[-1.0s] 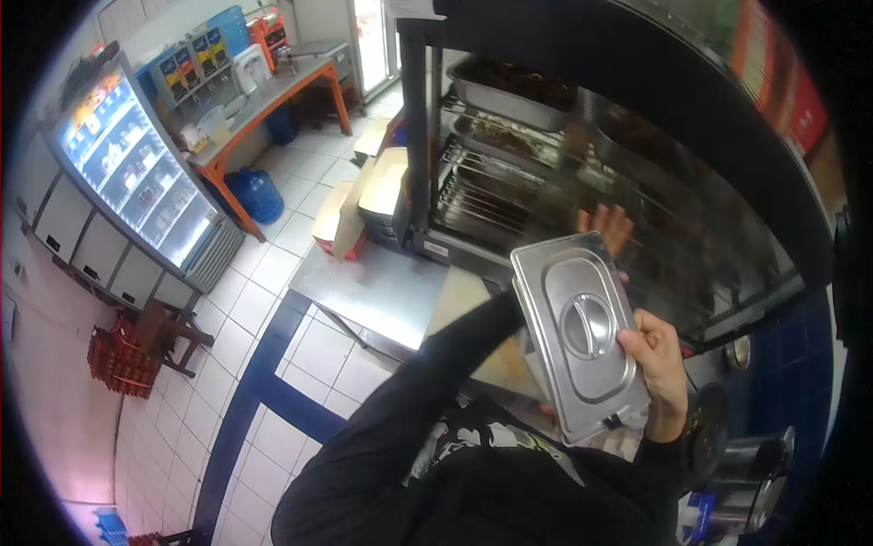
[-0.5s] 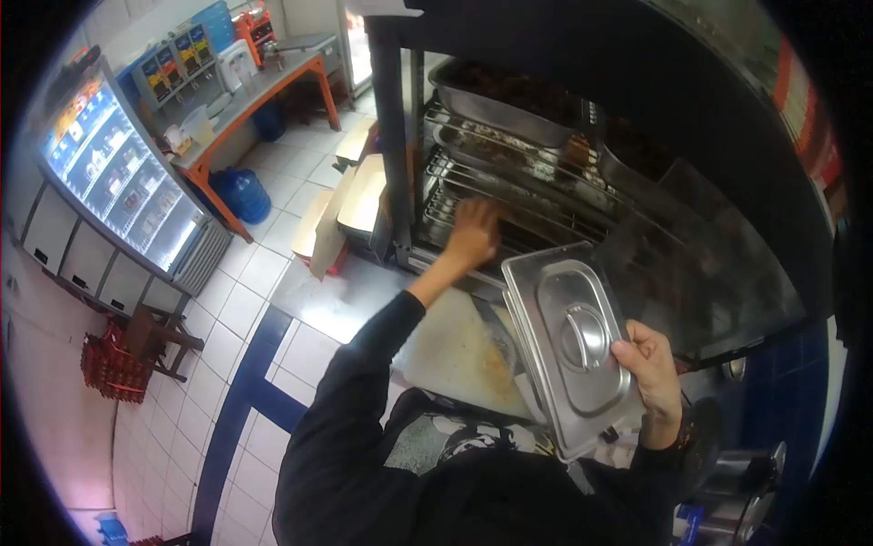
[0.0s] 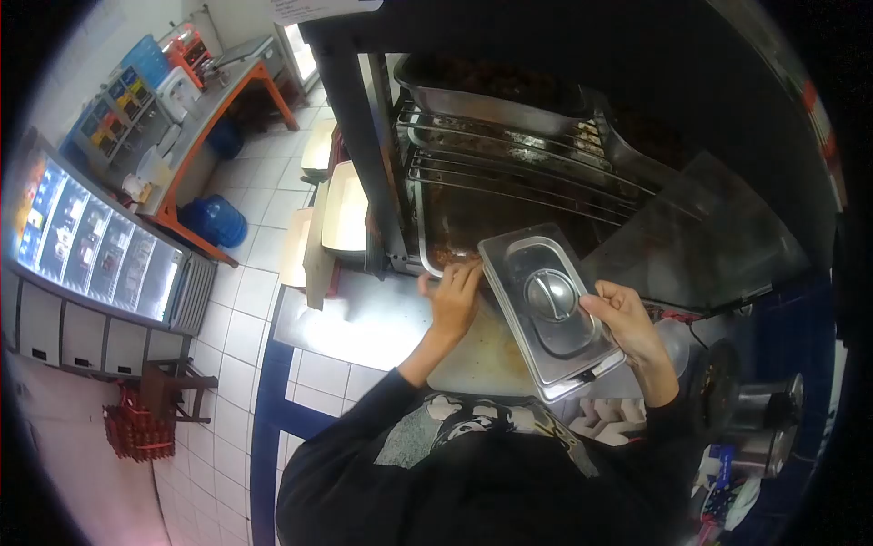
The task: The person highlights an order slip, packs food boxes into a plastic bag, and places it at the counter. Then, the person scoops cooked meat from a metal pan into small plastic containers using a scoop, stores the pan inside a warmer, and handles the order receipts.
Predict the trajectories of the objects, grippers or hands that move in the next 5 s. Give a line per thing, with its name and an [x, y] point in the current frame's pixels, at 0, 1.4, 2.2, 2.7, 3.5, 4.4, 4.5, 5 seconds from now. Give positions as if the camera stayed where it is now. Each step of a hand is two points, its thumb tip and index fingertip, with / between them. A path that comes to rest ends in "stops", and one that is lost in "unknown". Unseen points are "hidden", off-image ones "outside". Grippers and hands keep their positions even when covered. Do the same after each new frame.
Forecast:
lidded steel pan: [548, 308] [500, 223] hidden hidden hidden hidden hidden hidden
sliding glass warmer door: [698, 242] [698, 242] [610, 211] [515, 171] [487, 99] stops
white order receipt: [321, 8] [321, 8] outside [301, 284] outside outside outside outside
blue and white food box: [716, 467] [716, 467] [716, 467] [716, 467] [716, 467] [701, 495] [692, 503] [681, 518]
small plastic container of meat: hidden [660, 545] [660, 545] [660, 545] [660, 545] [658, 541] [658, 542] outside
left hand: [474, 285]/[481, 269] [466, 266]/[466, 262] [266, 6]/outside [280, 295]/[238, 226] outside/[638, 538] [679, 523]/[688, 515] [671, 529]/[679, 520] [665, 539]/[667, 537]
right hand: [584, 297]/[590, 309] [552, 233]/[552, 233] [521, 197]/[580, 172] [412, 220]/[448, 168] outside outside outside outside

